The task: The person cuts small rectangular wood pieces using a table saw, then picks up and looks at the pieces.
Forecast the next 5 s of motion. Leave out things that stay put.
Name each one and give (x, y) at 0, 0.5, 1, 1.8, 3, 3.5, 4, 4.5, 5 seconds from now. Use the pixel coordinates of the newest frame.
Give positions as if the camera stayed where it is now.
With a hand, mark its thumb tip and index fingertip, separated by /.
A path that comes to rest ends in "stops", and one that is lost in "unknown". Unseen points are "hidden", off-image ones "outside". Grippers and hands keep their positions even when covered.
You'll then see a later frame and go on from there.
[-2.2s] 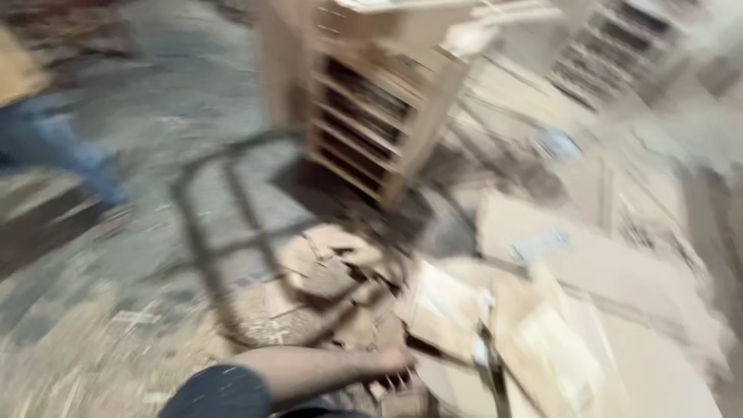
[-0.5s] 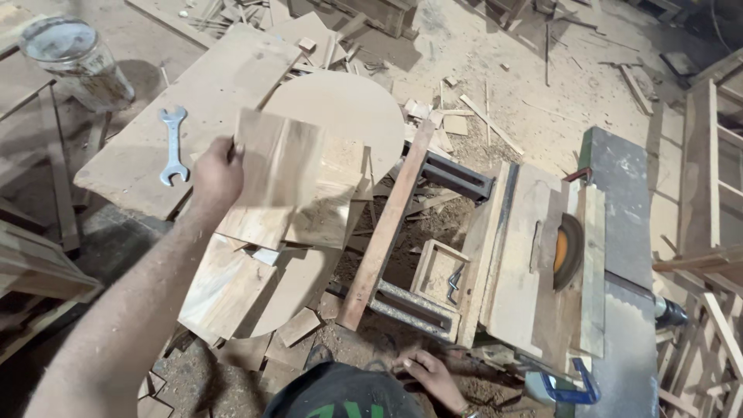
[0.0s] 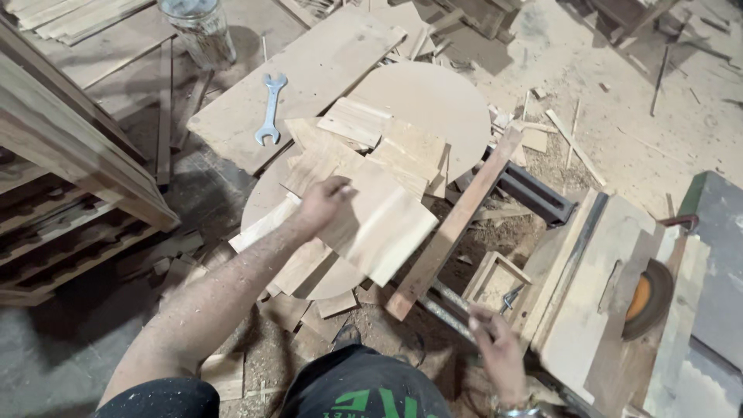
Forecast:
square wood piece with pinkish grain: (377, 223) (464, 353) outside (681, 410) (696, 363) (698, 348) (696, 348) (696, 339) (701, 330)
left hand: (345, 191)/(345, 182) (453, 306)/(444, 303) (361, 390)/(350, 387) outside (665, 417)/(662, 402) (673, 395)/(667, 385) (680, 399)/(676, 399) (680, 392)/(677, 388) (684, 378)/(679, 375)
right hand: (472, 332)/(468, 313) (491, 363)/(493, 349) outside (689, 412)/outside (700, 377)/(731, 385) (699, 356)/(726, 357) (696, 352)/(729, 358) (707, 341)/(729, 352) (711, 331)/(733, 345)

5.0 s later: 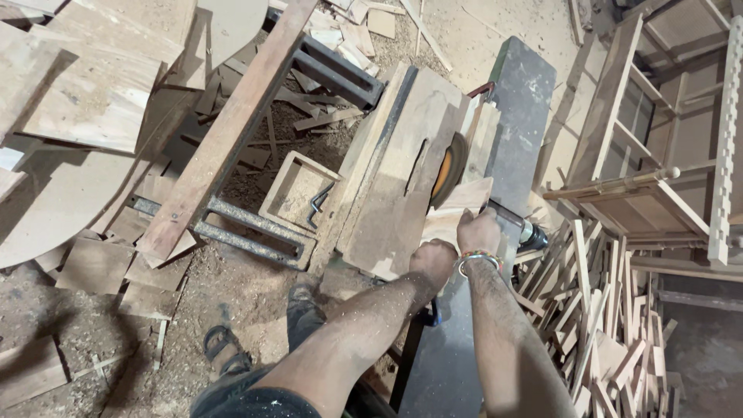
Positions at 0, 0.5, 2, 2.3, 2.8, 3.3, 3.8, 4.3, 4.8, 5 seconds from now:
square wood piece with pinkish grain: (456, 212) (459, 207) (466, 196) (466, 194) (468, 192) (469, 192) (472, 189) (463, 193) (464, 184) (467, 175)
left hand: (443, 257)/(440, 256) (447, 253)/(443, 249) (453, 241)/(449, 238) (452, 243)/(449, 239) (456, 237)/(453, 237) (455, 237)/(452, 233) (451, 236)/(447, 236) (202, 182)/(177, 177) (171, 198)/(148, 190) (170, 199)/(150, 196)
right hand: (467, 211)/(482, 220) (469, 205)/(486, 213) (476, 192)/(492, 200) (476, 191)/(493, 199) (473, 191)/(496, 194) (473, 189)/(495, 195) (476, 187)/(497, 194) (473, 186)/(492, 190) (471, 179)/(491, 182) (473, 170)/(494, 173)

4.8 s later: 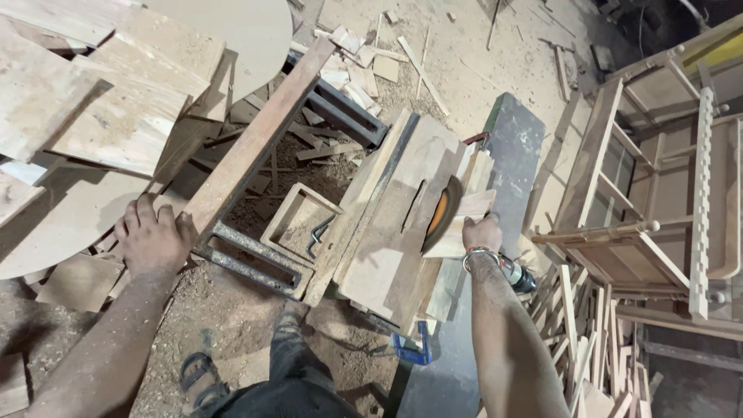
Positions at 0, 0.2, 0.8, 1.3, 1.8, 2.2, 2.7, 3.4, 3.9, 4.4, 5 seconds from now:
square wood piece with pinkish grain: (461, 223) (464, 215) (477, 170) (488, 147) (439, 78) (194, 301) outside (420, 350) (436, 322) (442, 305) (458, 268)
left hand: (186, 217)/(164, 208) (185, 218)/(165, 214) (176, 214)/(157, 211) (163, 227)/(145, 228) (190, 242)/(187, 214) (138, 326)/(153, 294) (257, 407)/(275, 396) outside/(391, 380) (429, 387)/(418, 341) (434, 366)/(426, 324) (451, 322)/(442, 280)
right hand: (468, 218)/(486, 223) (470, 210)/(489, 215) (481, 169)/(497, 168) (499, 120)/(511, 125) (468, 86)/(491, 68) (215, 353)/(224, 330) outside (416, 368)/(432, 376) (438, 338)/(455, 341) (441, 320)/(459, 325) (460, 278)/(475, 283)

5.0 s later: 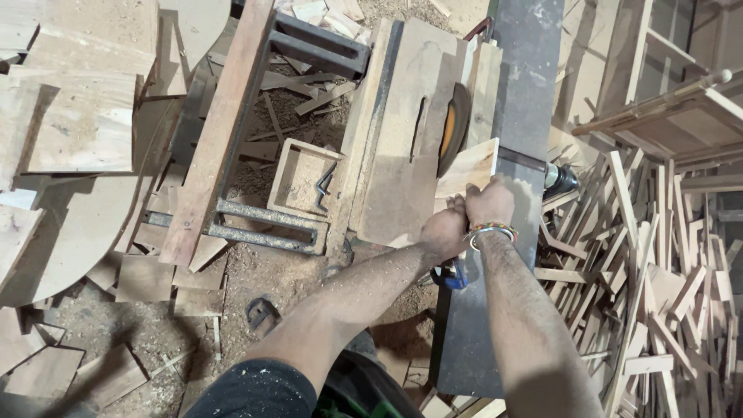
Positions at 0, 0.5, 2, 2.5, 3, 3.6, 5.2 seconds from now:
square wood piece with pinkish grain: (467, 176) (466, 174) (469, 161) (468, 157) (468, 154) (469, 152) (471, 146)
left hand: (470, 234)/(453, 194) (456, 229)/(453, 221) (463, 213)/(457, 206) (463, 212)/(457, 202) (460, 205)/(455, 197) (462, 204)/(455, 198) (302, 175)/(295, 175)
right hand: (470, 187)/(489, 188) (471, 176)/(491, 176) (473, 166)/(494, 165) (474, 159)/(495, 156) (474, 157)/(490, 157) (474, 153)/(492, 154) (475, 144)/(494, 144)

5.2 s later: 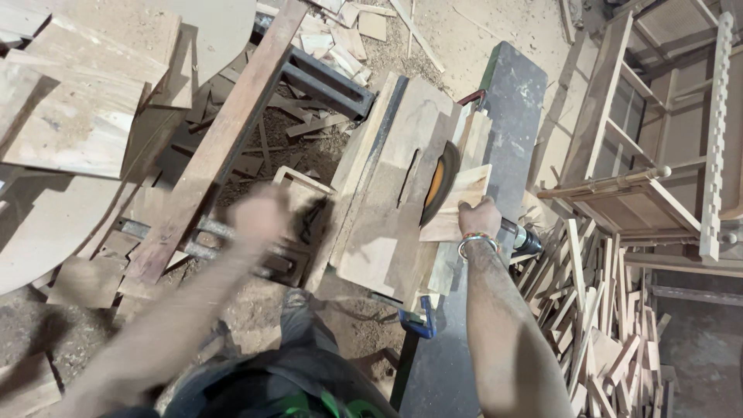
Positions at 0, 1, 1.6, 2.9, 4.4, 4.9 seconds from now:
square wood piece with pinkish grain: (457, 203) (472, 158) (462, 168) (299, 148) hidden hidden
left hand: (296, 204)/(288, 203) (172, 207)/(157, 206) (162, 209)/(149, 210) (56, 348)/(37, 331) (6, 342)/(53, 330) outside
right hand: (461, 203)/(478, 205) (471, 157)/(489, 156) (460, 168)/(481, 163) (325, 255)/(317, 224) outside outside

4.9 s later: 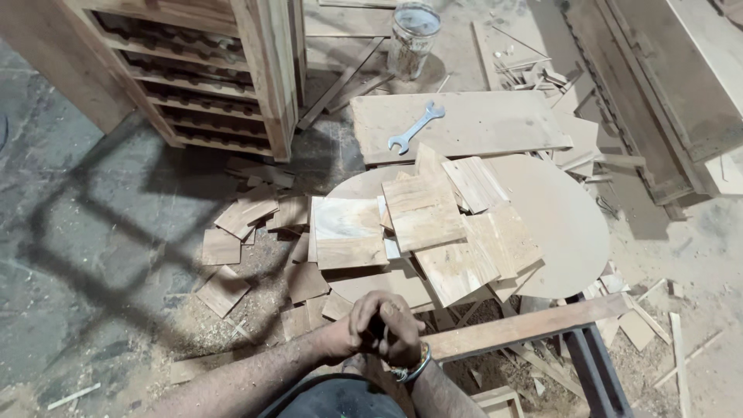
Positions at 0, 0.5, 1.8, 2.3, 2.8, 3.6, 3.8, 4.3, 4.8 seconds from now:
square wood piece with grey streak: (424, 210) (424, 210) (417, 282) outside outside outside outside outside outside
left hand: (383, 352)/(403, 327) (399, 274)/(390, 266) (377, 306)/(378, 297) outside outside outside outside outside outside
right hand: (386, 302)/(363, 319) (429, 281)/(423, 282) (402, 368)/(418, 346) outside outside outside outside outside outside

